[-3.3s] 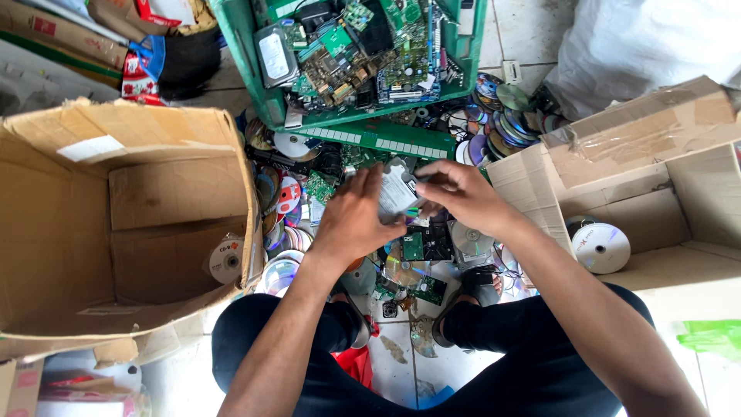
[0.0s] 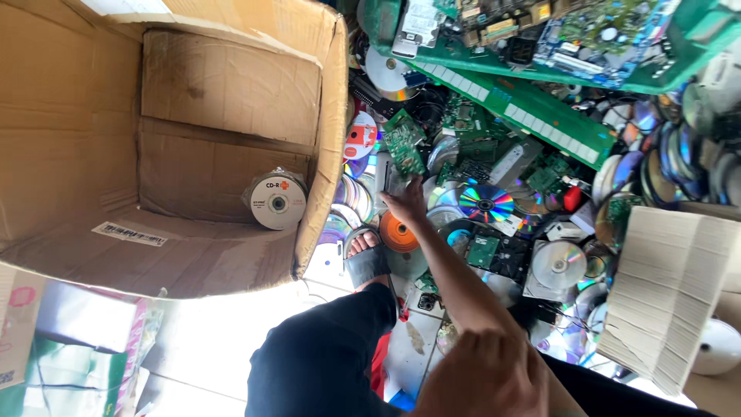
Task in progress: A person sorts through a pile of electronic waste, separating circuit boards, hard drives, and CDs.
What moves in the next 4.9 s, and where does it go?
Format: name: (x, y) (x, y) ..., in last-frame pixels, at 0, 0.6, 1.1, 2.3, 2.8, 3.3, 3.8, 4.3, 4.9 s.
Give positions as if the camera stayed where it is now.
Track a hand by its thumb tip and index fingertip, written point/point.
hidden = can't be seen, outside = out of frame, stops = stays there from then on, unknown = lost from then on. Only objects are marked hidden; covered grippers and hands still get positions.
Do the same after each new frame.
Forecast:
small laptop hard drive with blue and white label: (393, 180) (518, 173) (667, 227) outside outside outside outside outside outside
right hand: (383, 189)/(418, 176) (548, 186)/(533, 174) (704, 287)/(661, 239) (735, 229)/outside outside outside outside outside (731, 256)/outside

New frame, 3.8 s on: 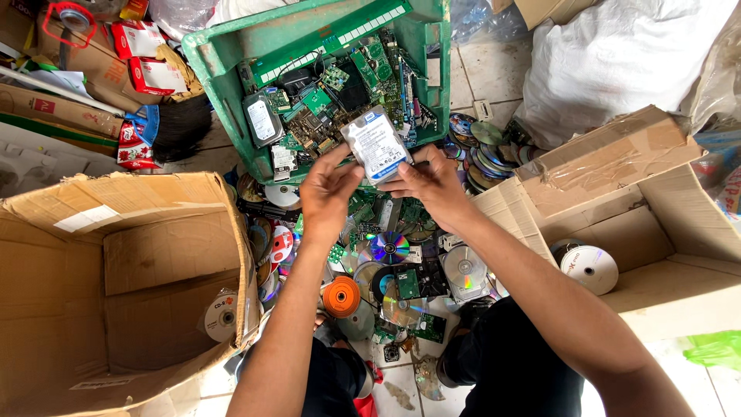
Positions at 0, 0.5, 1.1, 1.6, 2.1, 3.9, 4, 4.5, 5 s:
small laptop hard drive with blue and white label: (376, 145) (363, 152) (365, 149) (375, 159) (387, 165) (277, 104) (269, 98) (241, 83) (241, 83)
left hand: (354, 164)/(344, 143) (367, 170)/(338, 135) (351, 170)/(334, 136) (375, 176)/(356, 141) (371, 180)/(361, 152) unknown
right hand: (400, 165)/(403, 163) (385, 177)/(392, 166) (383, 185)/(389, 172) (399, 172)/(389, 158) (401, 172)/(401, 156) (296, 105)/(297, 112) (288, 98)/(288, 103) (275, 118)/(274, 99) (341, 207)/(335, 204)

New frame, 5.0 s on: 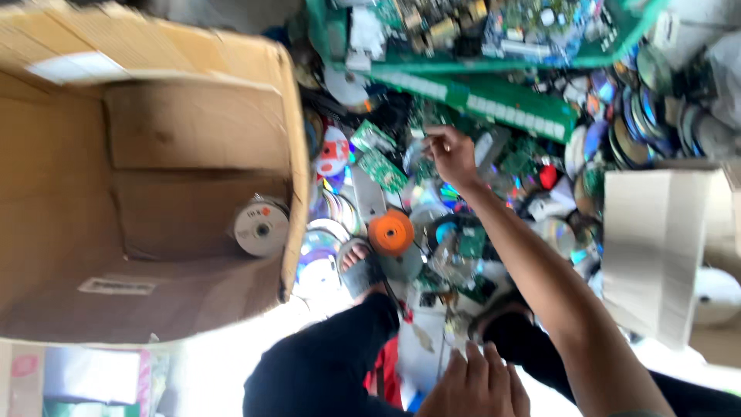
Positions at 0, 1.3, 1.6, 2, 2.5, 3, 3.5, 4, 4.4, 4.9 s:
large desktop hard drive with silver top and black underside: (478, 244) (476, 246) (486, 243) (565, 185) (571, 118) (617, 85) (668, 74) (679, 76) (686, 82) (716, 82)
right hand: (433, 135)/(425, 128) (477, 270)/(496, 225) (496, 255)/(497, 245) (563, 235)/(563, 179) (643, 182)/(636, 157) (659, 162)/(639, 139) (706, 160)/(682, 140) (710, 162)/(690, 137) (705, 166)/(694, 135) (709, 180)/(705, 142)

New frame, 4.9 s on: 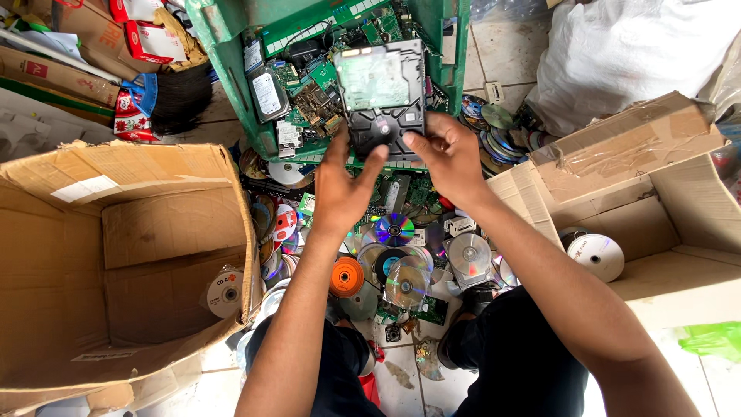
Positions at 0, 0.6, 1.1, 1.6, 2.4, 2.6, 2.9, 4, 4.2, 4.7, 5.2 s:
large desktop hard drive with silver top and black underside: (383, 100) (341, 130) (361, 125) (368, 125) (370, 126) stops
left hand: (378, 146)/(346, 119) (303, 130)/(348, 113) (317, 122)/(339, 117) (326, 132)/(337, 123) (330, 133)/(345, 122) stops
right hand: (406, 137)/(407, 125) (375, 164)/(389, 120) (388, 158)/(385, 140) (397, 153)/(394, 133) (397, 154)/(395, 135) (397, 154)/(395, 136) (397, 154)/(395, 136) (396, 158)/(394, 139) stops

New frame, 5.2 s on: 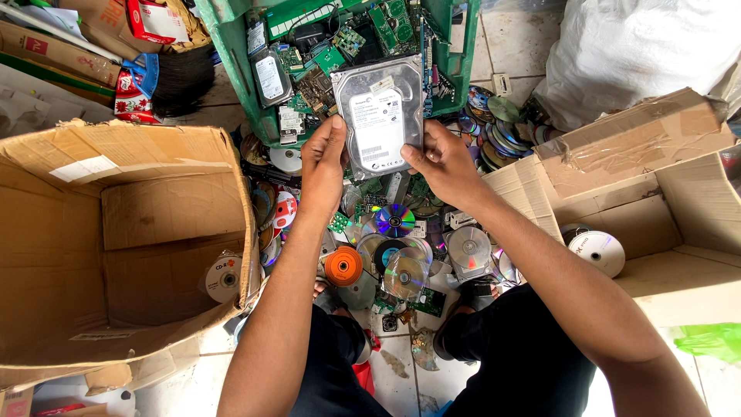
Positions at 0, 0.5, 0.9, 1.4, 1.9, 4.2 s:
large desktop hard drive with silver top and black underside: (380, 117) (379, 117) (379, 117) (350, 154) (367, 142) hidden
left hand: (337, 119)/(357, 110) (337, 120)/(357, 110) (338, 121)/(357, 112) (306, 119)/(353, 109) (332, 136)/(345, 105) outside/(408, 373)
right hand: (404, 147)/(405, 131) (403, 148)/(405, 132) (403, 149)/(405, 133) (372, 180)/(377, 164) (403, 154)/(401, 138) (410, 241)/(408, 238)

